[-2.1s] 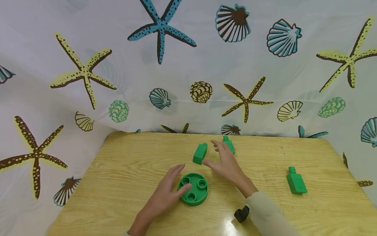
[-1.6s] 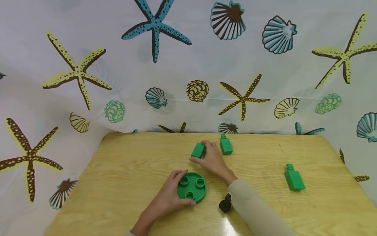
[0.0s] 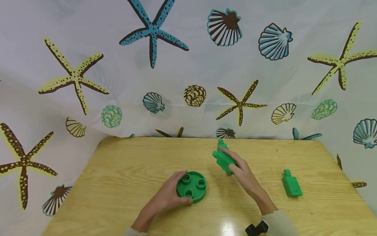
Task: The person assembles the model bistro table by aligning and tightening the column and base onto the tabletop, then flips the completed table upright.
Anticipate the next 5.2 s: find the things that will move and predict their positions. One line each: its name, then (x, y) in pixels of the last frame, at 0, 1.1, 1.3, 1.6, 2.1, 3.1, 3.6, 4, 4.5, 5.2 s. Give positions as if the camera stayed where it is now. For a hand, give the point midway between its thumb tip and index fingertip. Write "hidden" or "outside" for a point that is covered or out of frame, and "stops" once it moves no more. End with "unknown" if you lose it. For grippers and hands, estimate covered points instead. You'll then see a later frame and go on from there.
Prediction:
green round top with three sockets: (191, 187) (196, 187) (196, 187) (196, 187) (198, 188) stops
green square threaded leg: (225, 163) (225, 171) (225, 171) (222, 172) (216, 178) (212, 184) (212, 186) (211, 186) (207, 185) (205, 184)
right hand: (212, 153) (213, 161) (214, 162) (211, 163) (206, 167) (201, 173) (200, 176) (201, 174) (195, 174) (195, 174)

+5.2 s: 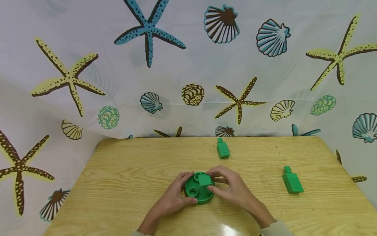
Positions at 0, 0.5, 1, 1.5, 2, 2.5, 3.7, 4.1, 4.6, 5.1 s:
green square threaded leg: (205, 184) (206, 182) (208, 181) (211, 182) (213, 184) (213, 185) (212, 185) (213, 184) (212, 185) (208, 184)
left hand: (186, 177) (186, 178) (186, 177) (186, 178) (187, 176) (186, 177) (186, 177) (193, 174) (204, 175) (201, 175)
right hand: (195, 174) (192, 172) (198, 169) (200, 172) (204, 175) (199, 176) (199, 176) (208, 157) (209, 146) (210, 147)

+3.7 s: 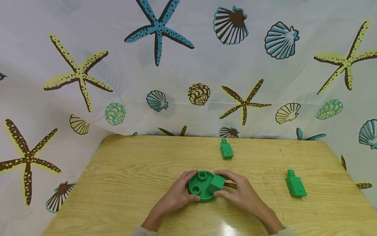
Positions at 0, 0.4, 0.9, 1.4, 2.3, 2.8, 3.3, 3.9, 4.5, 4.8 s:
green round top with three sockets: (203, 186) (203, 187) (204, 185) (202, 181) (202, 175) stops
green square threaded leg: (216, 185) (216, 184) (215, 184) (211, 184) (198, 177) (195, 176) stops
green square threaded leg: (227, 149) (227, 149) (227, 149) (227, 149) (237, 158) (237, 161) (233, 162) (224, 167) (217, 169) (217, 169)
left hand: (189, 176) (197, 173) (208, 175) (204, 174) (192, 171) (187, 167) (185, 164) stops
right hand: (202, 175) (212, 157) (213, 146) (214, 147) (225, 152) (225, 156) (223, 159) (213, 159) (206, 159) (206, 161)

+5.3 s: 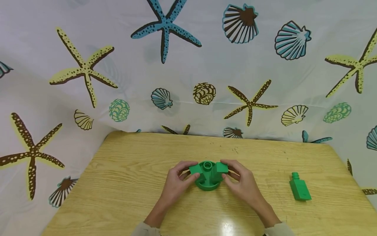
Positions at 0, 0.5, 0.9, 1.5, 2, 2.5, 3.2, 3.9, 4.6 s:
right hand: (208, 163) (207, 166) (208, 166) (206, 168) (200, 166) (200, 163) (204, 161) (207, 164) (204, 168)

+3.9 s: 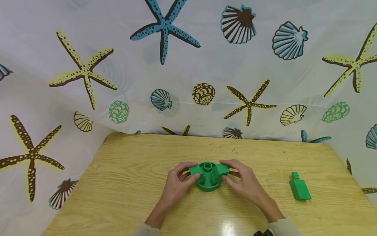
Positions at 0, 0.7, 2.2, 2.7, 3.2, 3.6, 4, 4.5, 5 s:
green square threaded leg: (198, 174) (198, 174) (197, 175) (196, 172) (196, 171) (197, 167) (203, 161) stops
green square threaded leg: (220, 172) (219, 175) (220, 175) (222, 174) (221, 174) (218, 178) (210, 182) (208, 179) (204, 178)
green square threaded leg: (300, 187) (300, 187) (300, 187) (300, 187) (300, 187) (299, 188) (299, 188) (293, 176) (281, 168)
left hand: (188, 164) (188, 164) (199, 164) (213, 166) (212, 166) (209, 170) (201, 172) (203, 173) (199, 172)
right hand: (207, 164) (204, 168) (230, 167) (256, 168) (276, 176) (278, 179) (279, 180) (273, 169) (262, 162)

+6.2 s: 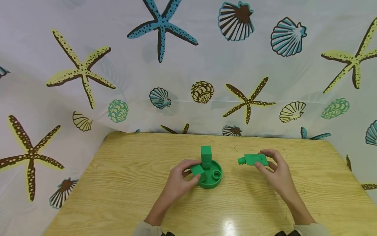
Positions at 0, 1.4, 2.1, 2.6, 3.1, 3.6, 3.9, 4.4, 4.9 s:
green square threaded leg: (254, 160) (224, 167) (221, 170) (220, 172) (219, 173) (217, 173) (215, 172) (214, 170) (217, 168)
right hand: (241, 153) (212, 158) (208, 162) (207, 164) (211, 163) (207, 165) (201, 163) (203, 162) (203, 159)

